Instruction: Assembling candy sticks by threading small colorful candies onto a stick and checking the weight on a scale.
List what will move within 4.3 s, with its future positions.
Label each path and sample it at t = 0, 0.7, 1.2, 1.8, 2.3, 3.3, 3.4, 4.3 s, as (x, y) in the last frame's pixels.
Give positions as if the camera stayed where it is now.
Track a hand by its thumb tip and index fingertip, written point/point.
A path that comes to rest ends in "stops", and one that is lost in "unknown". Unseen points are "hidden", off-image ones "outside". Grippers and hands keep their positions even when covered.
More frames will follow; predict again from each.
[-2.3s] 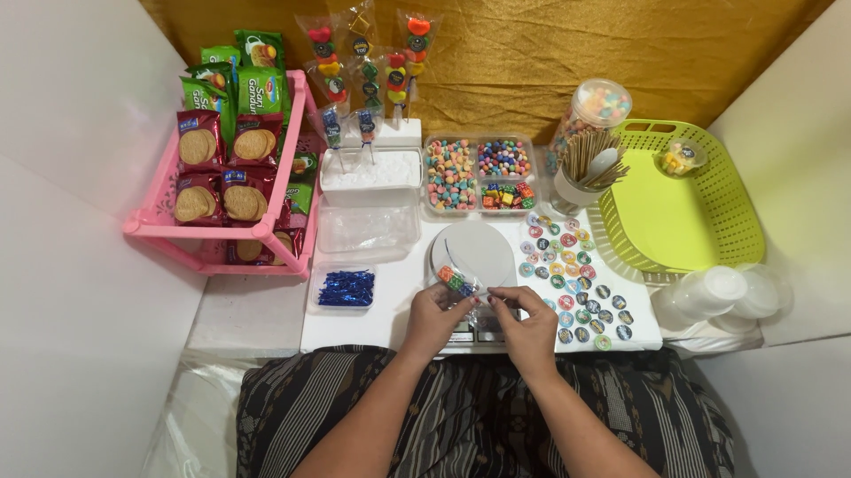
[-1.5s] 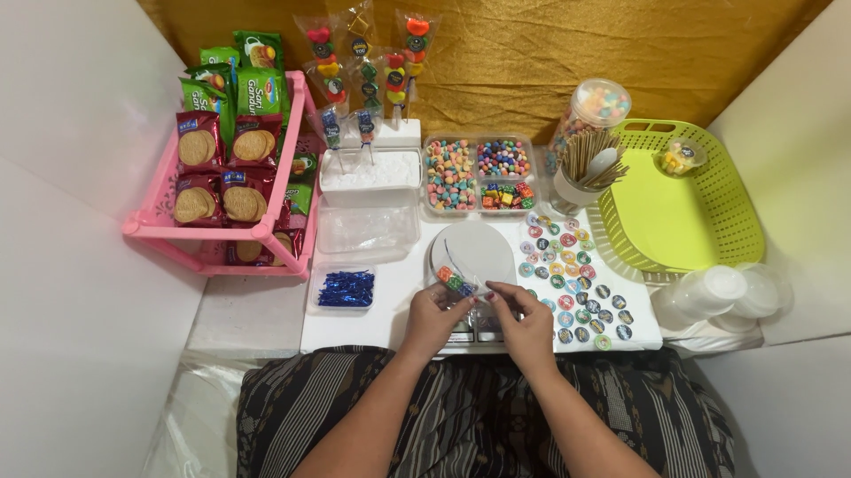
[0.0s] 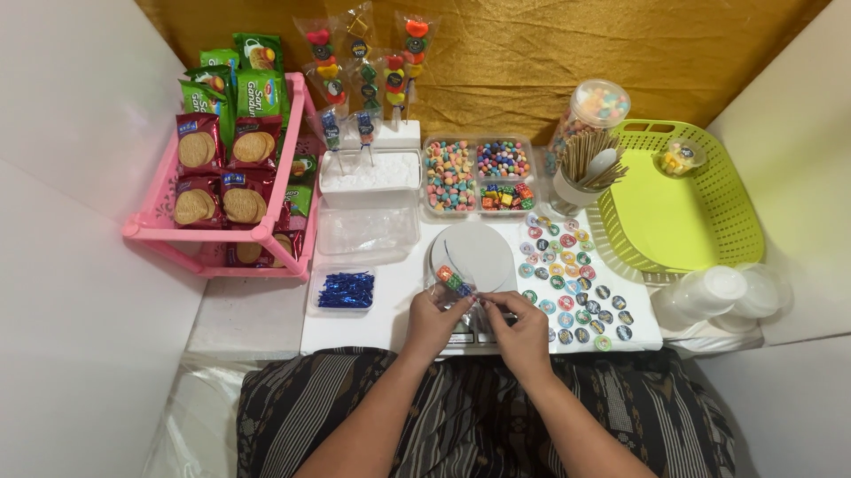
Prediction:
colorful candy stick in clear wrapper: (461, 287) (460, 288) (466, 290) (484, 278) stops

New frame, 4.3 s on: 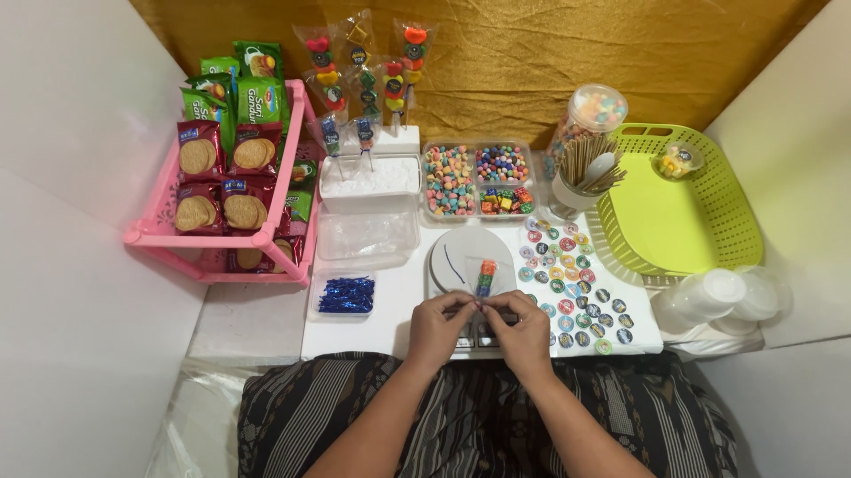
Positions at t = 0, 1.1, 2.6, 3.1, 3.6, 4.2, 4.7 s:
colorful candy stick in clear wrapper: (484, 287) (452, 268) (473, 275) (473, 276) (481, 280) (475, 277) (483, 287)
blue twist tie: (452, 264) (455, 289) (465, 291) (467, 293) (469, 298) (466, 295) (470, 302)
left hand: (473, 306)/(476, 303) (445, 292)/(430, 275) (461, 297)/(458, 288) (461, 295)/(458, 287) (467, 300)/(462, 294) (463, 296)/(461, 290) (481, 310)/(474, 304)
right hand: (483, 311)/(482, 305) (468, 295)/(460, 294) (482, 300)/(487, 287) (472, 302)/(474, 294) (475, 302)/(470, 298) (474, 304)/(467, 300) (470, 297)/(468, 302)

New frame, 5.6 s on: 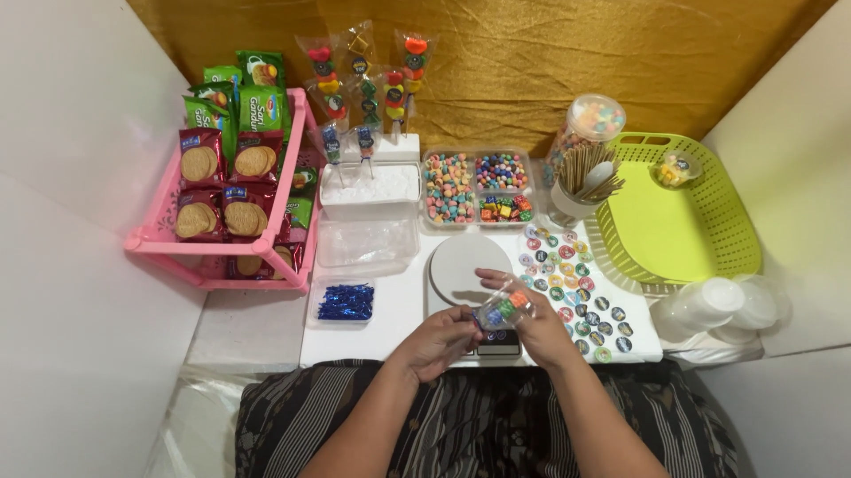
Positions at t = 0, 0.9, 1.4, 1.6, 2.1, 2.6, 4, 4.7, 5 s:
colorful candy stick in clear wrapper: (497, 315) (506, 332) (500, 324) (498, 321) (496, 315) (486, 293) (471, 308) (458, 315) (462, 319)
left hand: (479, 327)/(473, 320) (483, 341)/(478, 333) (479, 332)/(477, 328) (478, 330)/(477, 325) (478, 325)/(472, 318) (468, 311)/(463, 307) (451, 294)/(456, 303) stops
right hand: (492, 308)/(482, 285) (474, 339)/(471, 329) (475, 330)/(474, 318) (479, 323)/(482, 281) (475, 321)/(477, 302) (476, 314)/(477, 311) (481, 324)/(479, 323) (474, 323)/(468, 316) (478, 319)/(470, 317)

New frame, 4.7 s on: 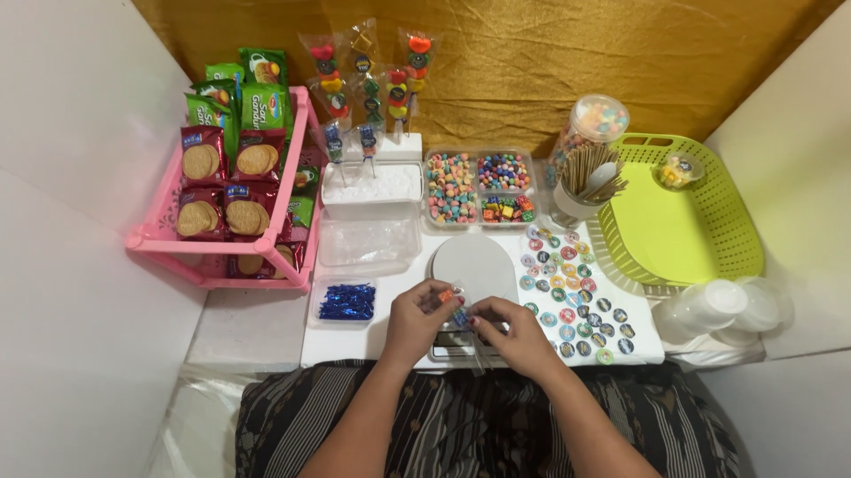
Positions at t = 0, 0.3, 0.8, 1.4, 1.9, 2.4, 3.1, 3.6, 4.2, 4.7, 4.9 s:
colorful candy stick in clear wrapper: (459, 315) (463, 319) (469, 313) (465, 307) (471, 298) (467, 294) stops
left hand: (459, 303)/(455, 292) (458, 299)/(458, 297) (456, 298)/(454, 287) (449, 292)/(450, 284) (478, 319)/(469, 306) (471, 313)/(464, 307) (474, 310)/(468, 306) (470, 309)/(464, 306) (475, 315)/(469, 311) stops
right hand: (475, 322)/(469, 316) (479, 319)/(471, 317) (487, 312)/(476, 310) (477, 319)/(474, 315) (478, 313)/(477, 306) (480, 311)/(480, 294) (477, 314)/(477, 301) (479, 313)/(480, 305) (479, 313)/(482, 306) (482, 308)/(483, 304) (488, 307)/(484, 305)

